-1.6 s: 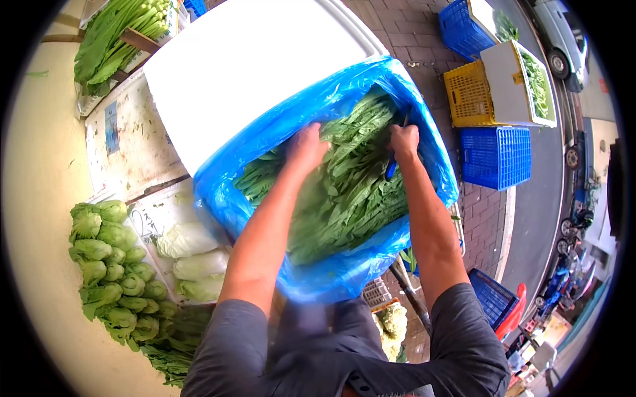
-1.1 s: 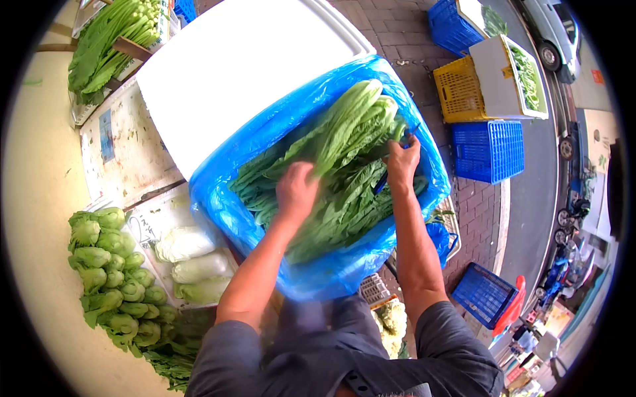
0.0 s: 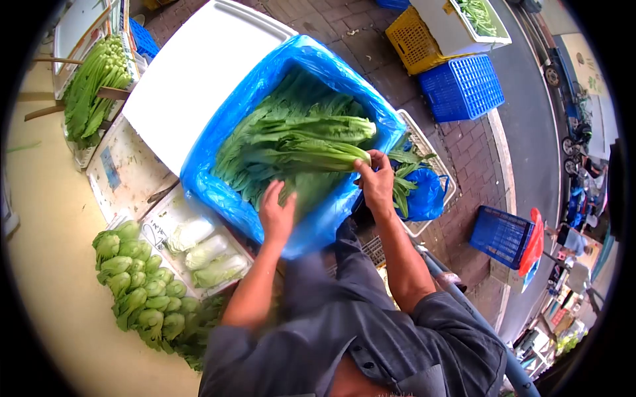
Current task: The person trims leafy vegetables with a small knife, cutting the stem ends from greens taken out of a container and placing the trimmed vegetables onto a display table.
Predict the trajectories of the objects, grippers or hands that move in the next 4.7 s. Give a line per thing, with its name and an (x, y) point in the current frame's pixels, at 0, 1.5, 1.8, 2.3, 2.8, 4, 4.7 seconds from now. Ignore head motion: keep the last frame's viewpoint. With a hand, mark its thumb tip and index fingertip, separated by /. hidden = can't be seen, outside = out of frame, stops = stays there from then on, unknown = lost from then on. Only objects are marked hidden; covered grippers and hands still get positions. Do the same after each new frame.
small knife with blue handle: (362, 180) (472, 264) (468, 265) (472, 250) (475, 268) (459, 252) hidden
long green lettuce head: (313, 156) (449, 220) (446, 223) (444, 217) (477, 207) (417, 194) outside
left hand: (293, 194)/(280, 181) (455, 208)/(462, 206) (454, 209)/(462, 211) (454, 208)/(451, 206) (473, 246)/(484, 227) (438, 200)/(427, 189) outside/(247, 388)
right hand: (357, 161)/(365, 155) (466, 268)/(483, 245) (468, 267)/(475, 251) (487, 231)/(467, 231) (478, 248)/(474, 246) (481, 222)/(474, 221) (422, 226)/(420, 225)

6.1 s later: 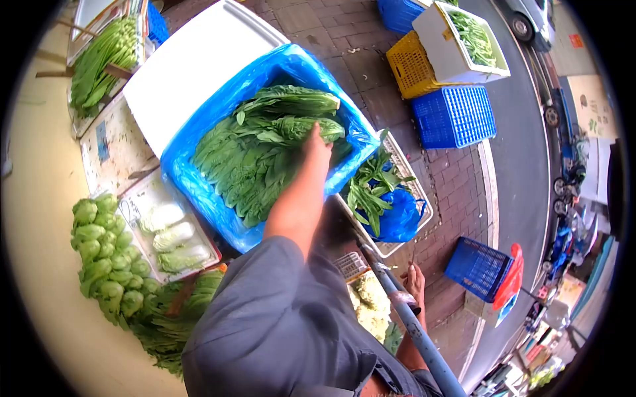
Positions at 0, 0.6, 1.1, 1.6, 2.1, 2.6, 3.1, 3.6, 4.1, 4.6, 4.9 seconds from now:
small knife with blue handle: hidden (417, 223) (435, 253) (420, 251) hidden hidden hidden hidden (425, 233) (432, 261) (437, 260)
long green lettuce head: (296, 130) (373, 179) (387, 209) (369, 233) (208, 356) (205, 347) hidden hidden hidden hidden hidden
long green lettuce head: (293, 101) (293, 101) (293, 101) (293, 101) (293, 101) (293, 101) (293, 101) (291, 100) (392, 181) (399, 218) (397, 222)
left hand: (312, 120)/(313, 130) (369, 179)/(384, 171) (386, 219)/(398, 207) (371, 262)/(378, 245) (223, 380)/(218, 369) (237, 377)/(246, 382) (308, 150)/(311, 157) (315, 90)/(313, 96) (395, 187)/(407, 183) (407, 224)/(419, 217) (407, 228)/(417, 221)
right hand: (411, 267)/(408, 262) (414, 234)/(432, 204) (428, 256)/(439, 234) (432, 236)/(420, 241) (415, 240)/(415, 243) (402, 226)/(400, 228) (423, 257)/(416, 268) (410, 273)/(404, 282) (416, 237)/(442, 209) (427, 259)/(449, 239) (433, 259)/(443, 239)

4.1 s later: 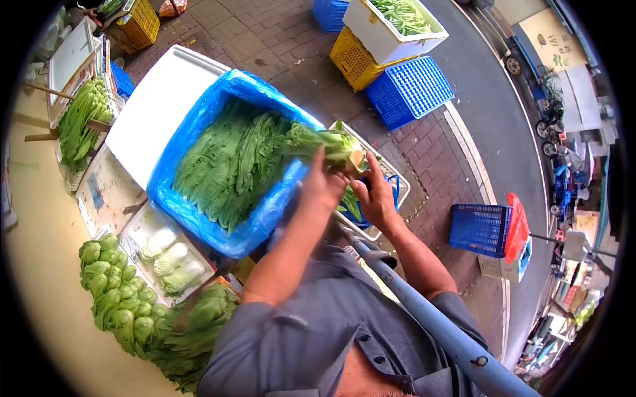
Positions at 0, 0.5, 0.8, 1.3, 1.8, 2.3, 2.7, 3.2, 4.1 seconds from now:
small knife with blue handle: (362, 179) (377, 202) (383, 200) (397, 219) (390, 225) (370, 217) (370, 225) hidden hidden
long green lettuce head: (320, 146) (336, 175) (334, 178) (333, 170) (320, 153) (283, 180) (277, 190) (203, 323) (207, 356)
left hand: (321, 148)/(335, 144) (342, 176)/(355, 169) (341, 178)/(354, 173) (339, 178)/(351, 173) (336, 189)/(336, 176) (320, 204)/(313, 189) (308, 200)/(304, 190) (230, 341)/(217, 325) (237, 378)/(235, 384)
right hand: (354, 184)/(370, 153) (371, 202)/(384, 176) (376, 199)/(380, 178) (400, 195)/(394, 188) (384, 194)/(385, 179) (360, 215)/(363, 209) (372, 196)/(369, 196) (390, 199)/(390, 197) (377, 208)/(380, 208)

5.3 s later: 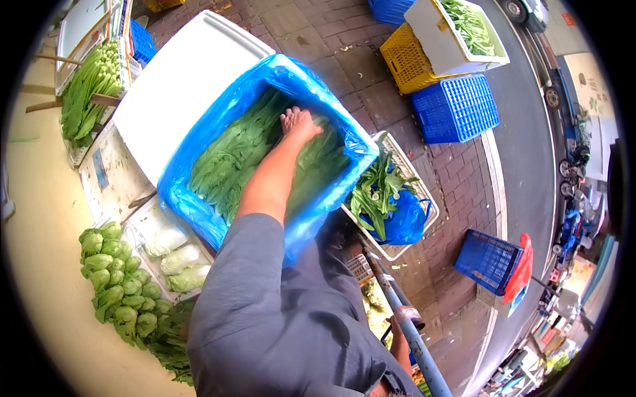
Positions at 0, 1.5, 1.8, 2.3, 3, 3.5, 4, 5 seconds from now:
small knife with blue handle: hidden (449, 291) (449, 278) (446, 306) hidden hidden hidden hidden
long green lettuce head: (283, 129) (419, 275) (417, 275) (425, 279) (298, 275) (205, 378) (207, 340) hidden
left hand: (319, 131)/(306, 114) (419, 292)/(426, 268) (420, 291)/(422, 266) (427, 289)/(438, 278) (323, 298)/(315, 280) (205, 389)/(205, 373) (200, 342)/(204, 344) (330, 149)/(314, 140)
right hand: (395, 307)/(396, 305) (441, 298)/(449, 273) (447, 284)/(446, 263) (452, 282)/(440, 270) (399, 284)/(396, 264) (405, 247)/(409, 246) (401, 240)/(403, 239) (408, 283)/(411, 279)

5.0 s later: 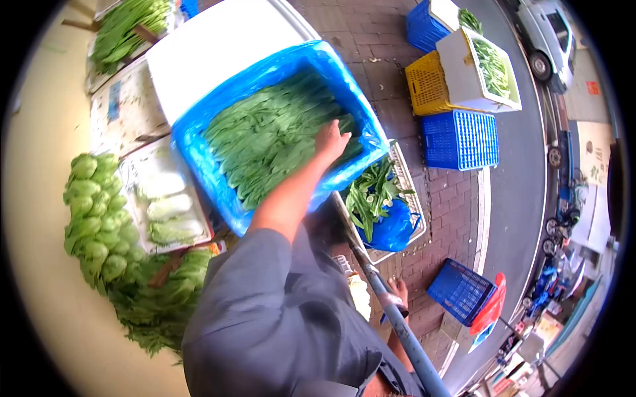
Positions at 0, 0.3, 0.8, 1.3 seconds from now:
long green lettuce head: hidden (326, 140) (334, 136) (412, 201)
left hand: (348, 134)/(336, 122) (354, 132)/(342, 115) (344, 136)/(338, 116) (411, 216)/(423, 186)
right hand: (388, 282)/(392, 281) (378, 299)/(378, 297) (402, 268)/(401, 267) (417, 236)/(443, 203)

